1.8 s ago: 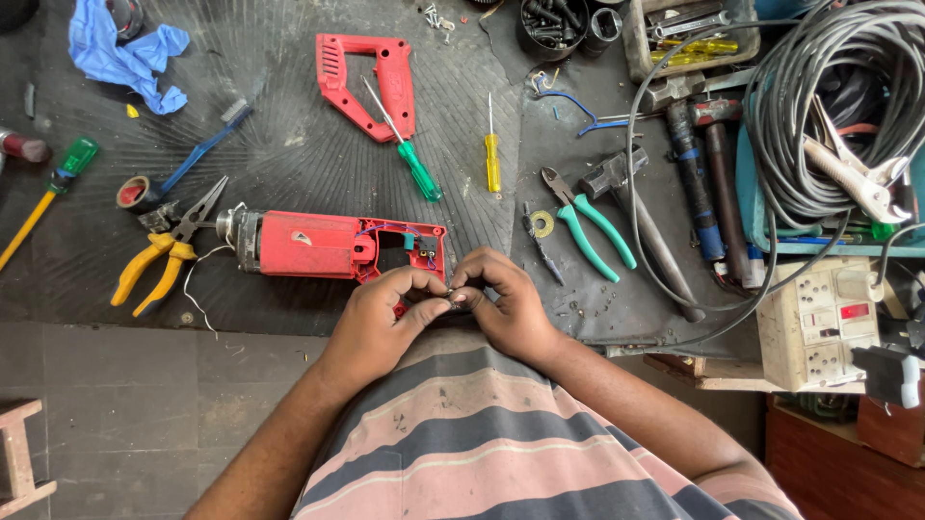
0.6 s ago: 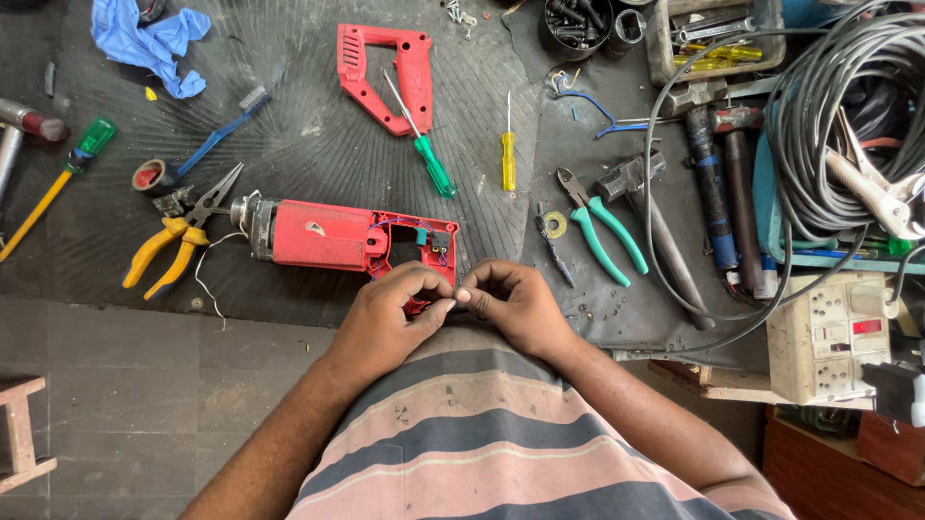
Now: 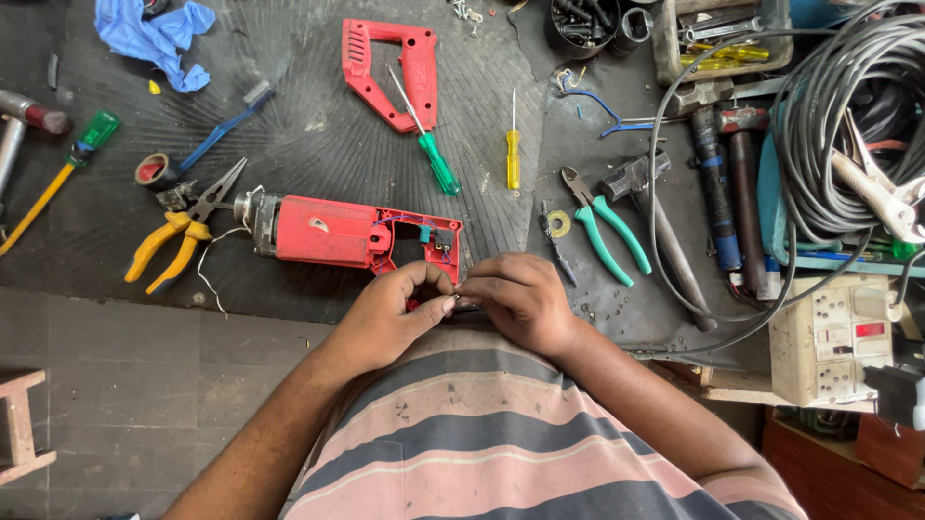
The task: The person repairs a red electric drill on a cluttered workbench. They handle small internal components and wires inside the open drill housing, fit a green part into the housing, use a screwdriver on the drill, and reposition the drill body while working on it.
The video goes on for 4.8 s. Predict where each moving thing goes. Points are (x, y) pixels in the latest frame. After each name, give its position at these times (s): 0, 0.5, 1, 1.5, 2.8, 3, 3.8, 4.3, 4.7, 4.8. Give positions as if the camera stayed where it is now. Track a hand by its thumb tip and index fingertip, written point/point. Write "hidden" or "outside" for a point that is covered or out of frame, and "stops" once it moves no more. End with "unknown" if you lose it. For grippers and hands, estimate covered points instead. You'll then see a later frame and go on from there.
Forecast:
green-handled screwdriver: (428, 142) (428, 142) (428, 142) (428, 142) (428, 142) (428, 146) (474, 229) (465, 235) (457, 251) (456, 254)
gray power cord: (633, 354) (642, 353) (489, 308) (506, 315) (502, 312) (500, 313) (502, 312) (503, 312) (503, 313) (494, 308)
left hand: (450, 305)/(446, 298) (445, 308)/(440, 292) (435, 276)/(417, 277) (435, 272)/(422, 264) (439, 274)/(428, 263) stops
right hand: (474, 297)/(465, 287) (459, 301)/(458, 294) (440, 254)/(447, 245) (494, 255)/(496, 238) (447, 205)/(466, 182) (452, 194)/(466, 176) (512, 228)/(507, 194) (500, 241)/(491, 208) (476, 265)/(479, 248) (461, 273)/(479, 257)

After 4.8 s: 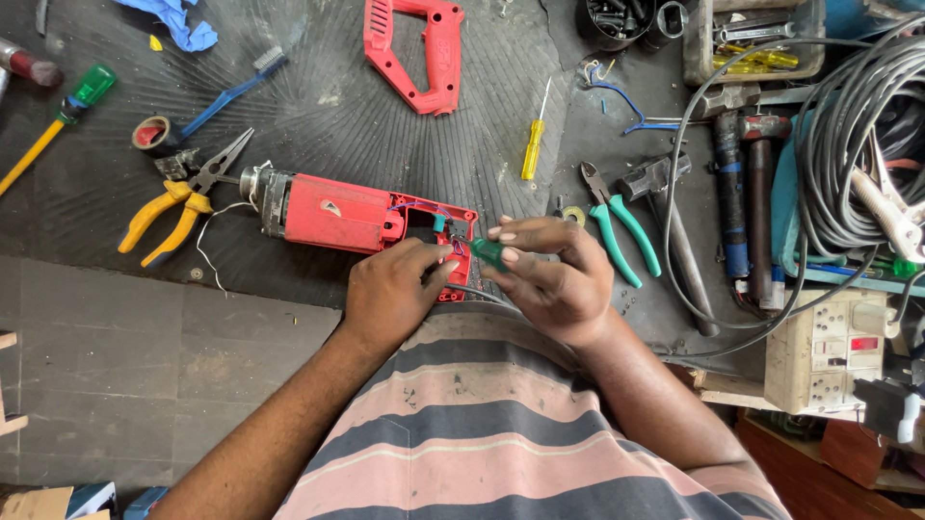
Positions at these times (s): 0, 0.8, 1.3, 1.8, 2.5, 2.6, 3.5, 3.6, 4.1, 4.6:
gray power cord: (503, 302) (495, 300) (485, 297) (498, 301) (488, 298) (491, 298) (497, 302) (498, 302) (510, 310) (486, 299)
right hand: (482, 267)/(504, 253) (467, 272)/(489, 255) (477, 283)/(489, 263) (469, 268)/(493, 250) (476, 282)/(495, 256) (475, 267)/(493, 255) (490, 268)/(494, 247) (484, 265)/(489, 249) (477, 262)/(500, 254) (482, 267)/(491, 258)

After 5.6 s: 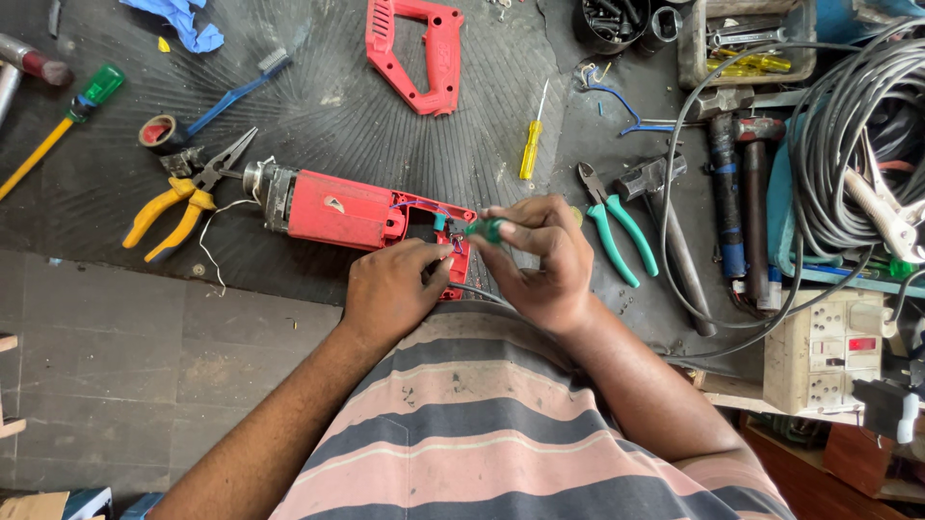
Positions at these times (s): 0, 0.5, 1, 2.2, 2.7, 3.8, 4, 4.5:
green-handled screwdriver: (480, 230) (484, 230) (447, 237) (490, 238) (476, 232) (533, 233) (548, 230) (548, 230)
gray power cord: (499, 300) (610, 353) stops
black switch with green trigger: (449, 224) (451, 223) (445, 225) (462, 221) (459, 223) (448, 227) (447, 227) (440, 242)
left hand: (448, 268)/(445, 252) (440, 249)/(435, 232) (444, 236)/(452, 216) (448, 226)/(462, 211) (446, 231)/(462, 214) (445, 233)/(458, 204) (447, 230)/(453, 196) (446, 250)/(448, 216)
right hand: (471, 238)/(507, 226) (485, 248)/(502, 221) (488, 242)/(488, 235) (487, 259)/(506, 246) (492, 255)/(501, 246) (516, 286)/(528, 248) (501, 264)/(511, 242) (453, 249)/(450, 225)

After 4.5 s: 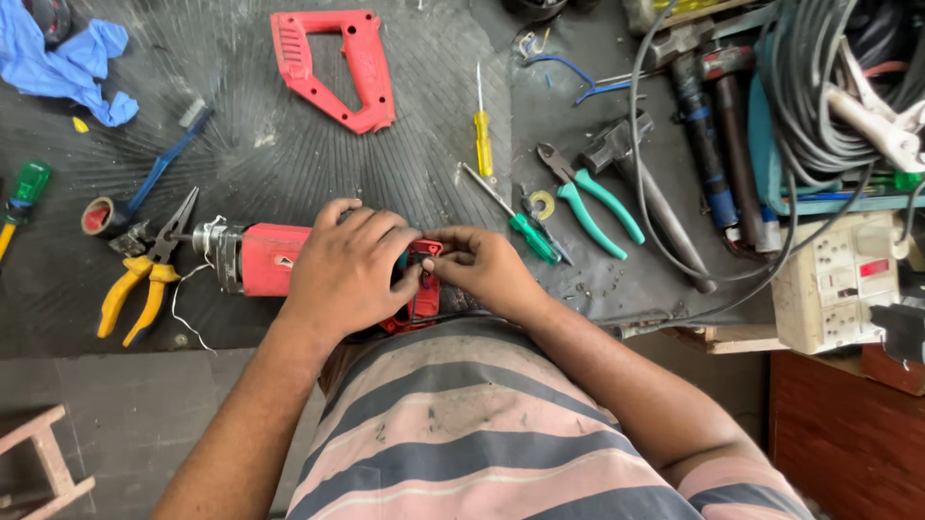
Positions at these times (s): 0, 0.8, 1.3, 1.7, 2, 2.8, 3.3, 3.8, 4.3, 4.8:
gray power cord: (622, 328) (622, 328) (622, 328) (622, 328) (471, 305) (457, 327) (442, 331) (447, 352) (438, 325) (520, 370)
left hand: (416, 269)/(411, 235) (408, 264)/(413, 238) (406, 255)/(413, 226) (391, 245)/(383, 220) (359, 342)/(347, 320) (377, 330)/(372, 299) (392, 345)/(407, 316) (364, 319)/(363, 280) (386, 323)/(391, 305) (377, 332)/(401, 305)
right hand: (428, 261)/(422, 235) (434, 266)/(428, 247) (435, 258)/(427, 235) (453, 245)/(451, 219) (467, 293)/(464, 271) (436, 330)/(444, 318) (429, 325)/(446, 333) (437, 315)/(450, 328) (429, 322)/(444, 308) (427, 323)/(424, 293)

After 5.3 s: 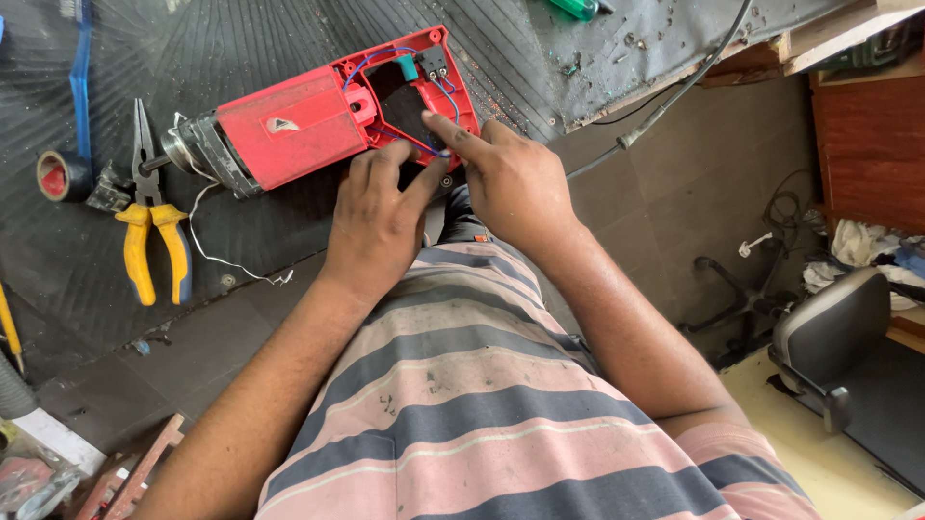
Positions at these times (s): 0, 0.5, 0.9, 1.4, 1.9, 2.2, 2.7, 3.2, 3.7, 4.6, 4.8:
red electric drill body: (309, 120) (307, 121) (307, 120) (309, 122) (309, 121) (307, 123) (310, 126) (314, 137) (314, 143) (282, 155) (282, 155)
gray power cord: (590, 165) (592, 165) (594, 162) (591, 161) (592, 159) (593, 158) (597, 162) (601, 160) (627, 142) (646, 115) (658, 118)
left hand: (417, 197)/(443, 159) (455, 189)/(436, 163) (455, 170)/(446, 162) (452, 186)/(458, 158) (450, 170)/(468, 145) (445, 174)/(442, 159) (453, 219)/(463, 168) (428, 226)/(444, 162) (466, 179)/(448, 127) (638, 141)/(636, 147) (626, 152)/(625, 161)
right hand: (471, 164)/(432, 116) (472, 167)/(444, 148) (472, 161)/(442, 132) (468, 161)/(453, 131) (473, 164)/(453, 132) (469, 160)/(455, 134) (466, 153)/(470, 119) (468, 155)/(488, 152) (460, 104)/(480, 87) (687, 97)/(696, 88) (686, 93)/(698, 84)

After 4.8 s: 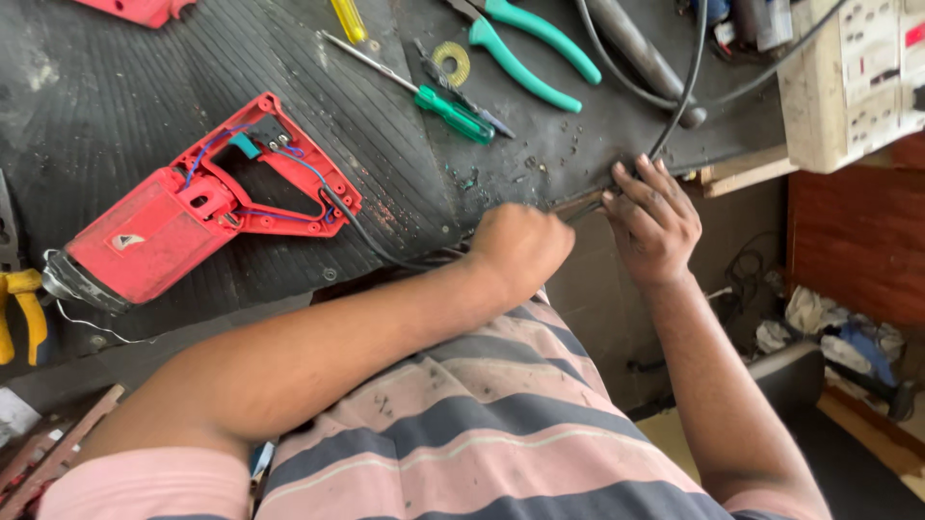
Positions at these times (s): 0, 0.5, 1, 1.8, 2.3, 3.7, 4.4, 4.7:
red electric drill body: (165, 228) (184, 217) (189, 201) (197, 215) (201, 218) (202, 211) stops
gray power cord: (585, 209) (530, 240) (522, 252) (518, 259) (511, 257) (415, 246) (538, 252) (539, 252)
left hand: (539, 246)/(539, 254) (395, 274)/(395, 270) (356, 241)/(358, 195) (325, 215)/(332, 194) (326, 215)/(332, 191) (334, 224)/(314, 190) (344, 217)/(326, 207) (337, 228)/(332, 215)
right hand: (603, 201)/(612, 198) (608, 200)/(618, 196) (416, 268)/(425, 222) (375, 232)/(390, 215) (369, 219)/(382, 207) (371, 213)/(389, 191) (370, 233)/(387, 218) (371, 234)/(392, 217)

